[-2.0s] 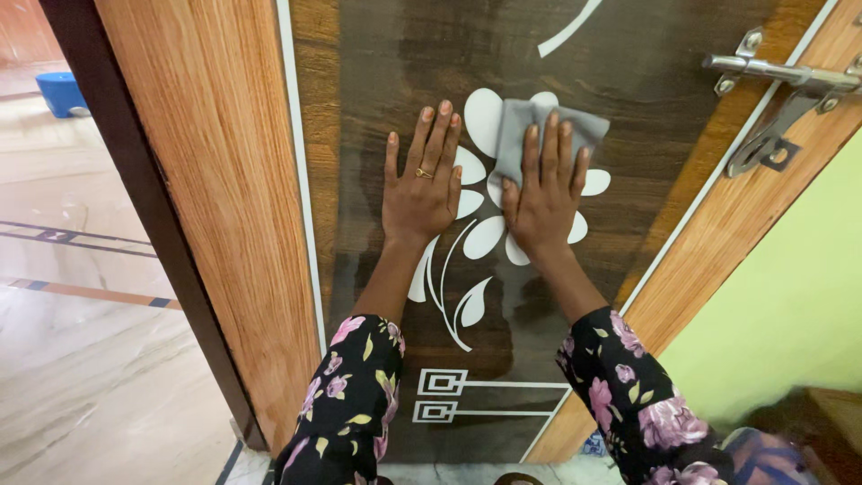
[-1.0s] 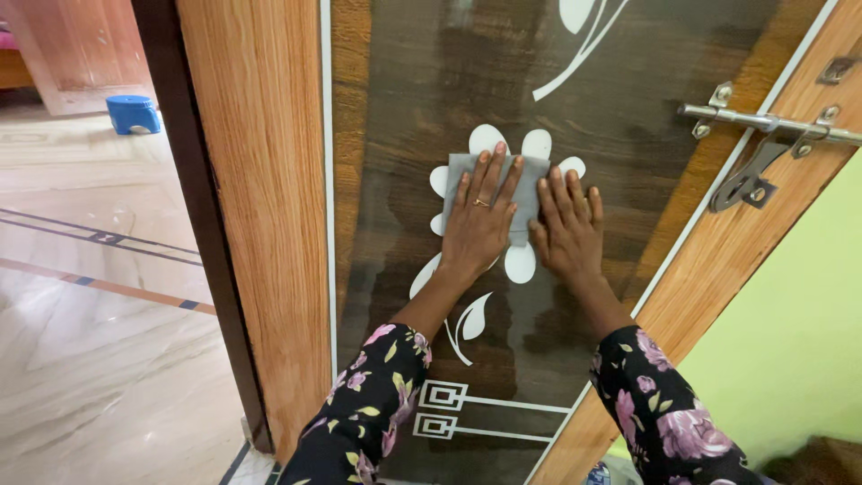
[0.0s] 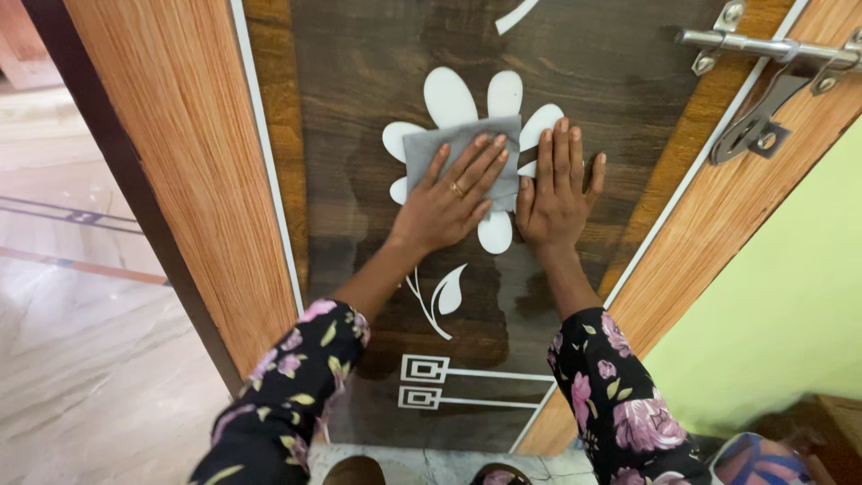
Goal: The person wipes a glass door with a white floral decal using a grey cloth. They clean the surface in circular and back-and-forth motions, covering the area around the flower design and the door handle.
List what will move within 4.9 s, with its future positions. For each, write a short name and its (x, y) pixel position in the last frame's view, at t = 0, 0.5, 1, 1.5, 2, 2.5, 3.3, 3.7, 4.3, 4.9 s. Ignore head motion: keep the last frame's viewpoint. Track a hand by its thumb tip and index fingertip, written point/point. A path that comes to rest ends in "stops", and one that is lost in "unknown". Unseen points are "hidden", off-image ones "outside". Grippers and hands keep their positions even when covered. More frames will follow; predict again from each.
grey cloth: (463, 167) (450, 177) (472, 160) (506, 139) (469, 125) (451, 133) (472, 176) (478, 152) (446, 173) (463, 165)
left hand: (491, 200)/(505, 152) (483, 211)/(499, 159) (505, 197)/(524, 152) (535, 178)/(555, 128) (508, 166)/(513, 112) (495, 175)/(503, 121) (499, 211)/(521, 168) (515, 202)/(528, 146) (481, 203)/(503, 162) (495, 190)/(511, 145)
right hand: (531, 173)/(549, 130) (527, 178)/(545, 136) (519, 184)/(539, 139) (538, 181)/(555, 139) (541, 180)/(571, 141) (552, 175)/(581, 135) (541, 186)/(566, 146) (550, 183)/(576, 145) stops

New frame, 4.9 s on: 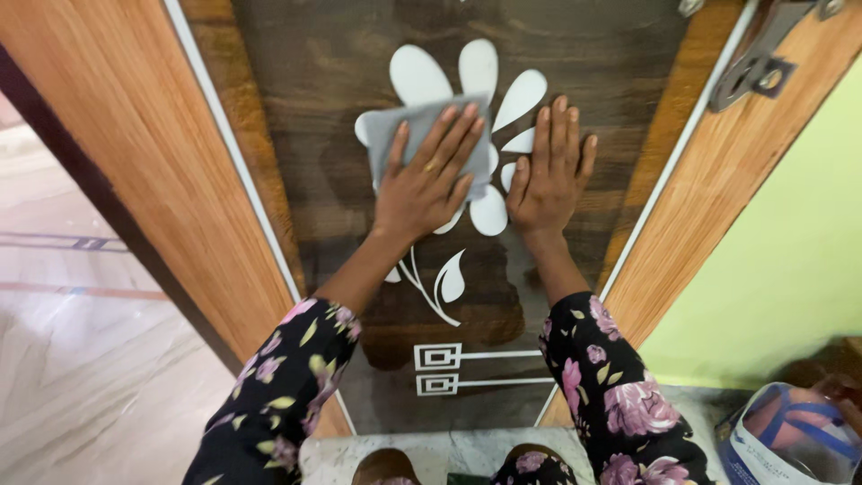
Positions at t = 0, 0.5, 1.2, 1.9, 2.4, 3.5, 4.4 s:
grey cloth: (430, 151) (418, 137) (449, 157) (431, 192) (417, 182) (405, 158) (416, 156)
left hand: (468, 173)/(477, 123) (463, 161)/(465, 109) (483, 183)/(497, 134) (464, 214)/(480, 173) (450, 202)/(464, 159) (448, 184)/(456, 133) (456, 180)/(464, 132)

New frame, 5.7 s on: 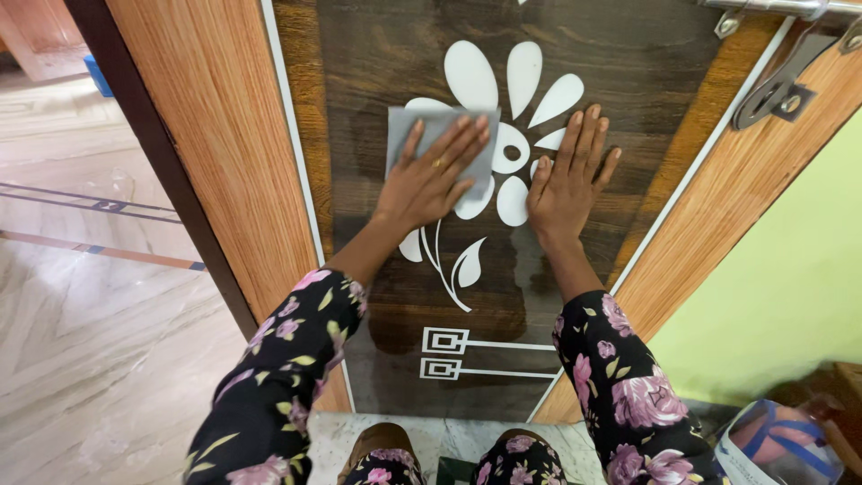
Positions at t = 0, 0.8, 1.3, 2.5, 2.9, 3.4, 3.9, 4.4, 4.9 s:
grey cloth: (442, 152) (492, 162) (501, 155) (534, 196) (520, 185) (514, 209) (514, 182) (511, 188) (511, 197)
left hand: (475, 180)/(488, 134) (499, 175)/(539, 136) (456, 168)/(476, 119) (472, 202)/(462, 157) (464, 194)/(459, 155) (464, 193)/(463, 157) (461, 192)/(462, 156) stops
right hand: (552, 156)/(580, 115) (543, 168)/(577, 132) (481, 182)/(488, 142) (483, 214)/(510, 177) (474, 201)/(488, 166) (465, 224)/(494, 187) (470, 196)/(479, 160) (469, 207)/(479, 166) (469, 214)/(482, 172)

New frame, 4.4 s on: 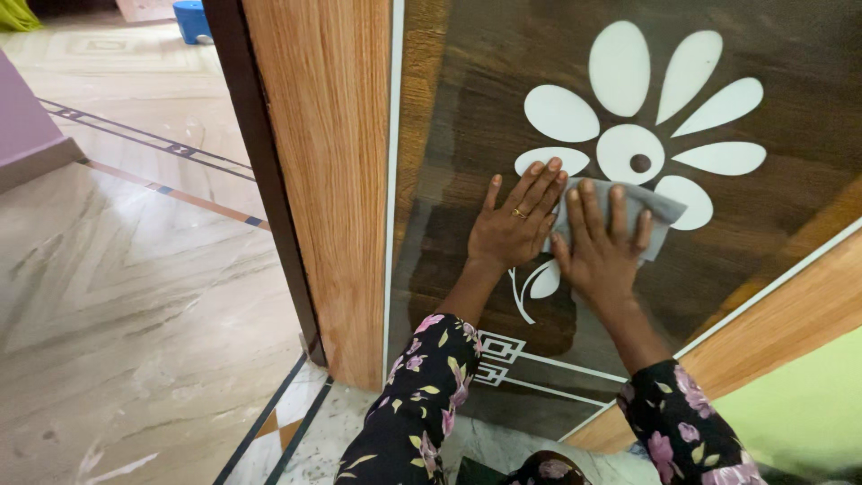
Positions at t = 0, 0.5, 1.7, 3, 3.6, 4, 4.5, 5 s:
grey cloth: (614, 220) (609, 227) (649, 242) (691, 216) (643, 246) (688, 241) (671, 238) (636, 251)
right hand: (560, 230)/(582, 188) (555, 237)/(581, 195) (584, 236)/(637, 200) (626, 209)/(699, 180) (575, 233)/(643, 204) (628, 230)/(702, 210) (609, 228)/(676, 204) (571, 246)/(635, 218)

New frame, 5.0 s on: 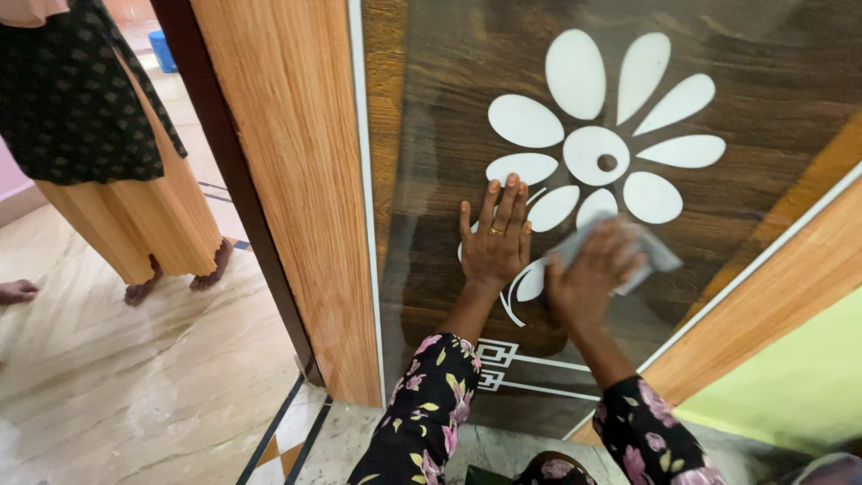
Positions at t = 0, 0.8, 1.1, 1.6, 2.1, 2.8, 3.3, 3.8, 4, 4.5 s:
grey cloth: (613, 253) (656, 203) (597, 212) (617, 219) (656, 219) (582, 225) (582, 240) (574, 241) (556, 248) (556, 221)
left hand: (526, 222)/(521, 186) (527, 225)/(523, 189) (525, 225)/(521, 189) (527, 222)/(523, 186) (528, 220)/(525, 184) (528, 226)/(523, 190) (594, 265)/(580, 204) (578, 245)/(620, 237) (570, 262)/(594, 238) (586, 246)/(590, 200)
right hand: (552, 254)/(609, 222) (585, 210)/(642, 168) (544, 227)/(572, 179) (555, 234)/(590, 191) (591, 219)/(645, 183) (536, 247)/(543, 204) (602, 247)/(607, 202) (708, 228)/(761, 194) (706, 227)/(757, 192) (711, 222)/(764, 186)

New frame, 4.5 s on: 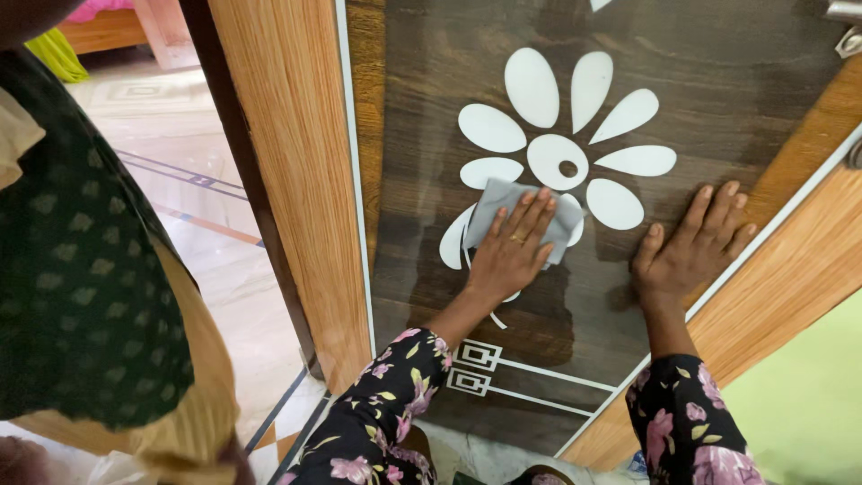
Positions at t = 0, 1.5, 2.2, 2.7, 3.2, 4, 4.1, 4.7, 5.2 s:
grey cloth: (521, 222) (492, 205) (489, 224) (499, 209) (497, 211) (468, 245) (468, 236) (481, 216) (490, 211)
left hand: (551, 247)/(550, 203) (525, 232)/(527, 191) (516, 258)/(527, 222) (532, 243)/(541, 203) (528, 238)/(531, 199) (504, 272)/(510, 234) (501, 259)/(501, 220) (517, 237)/(512, 197) (525, 233)/(524, 191)

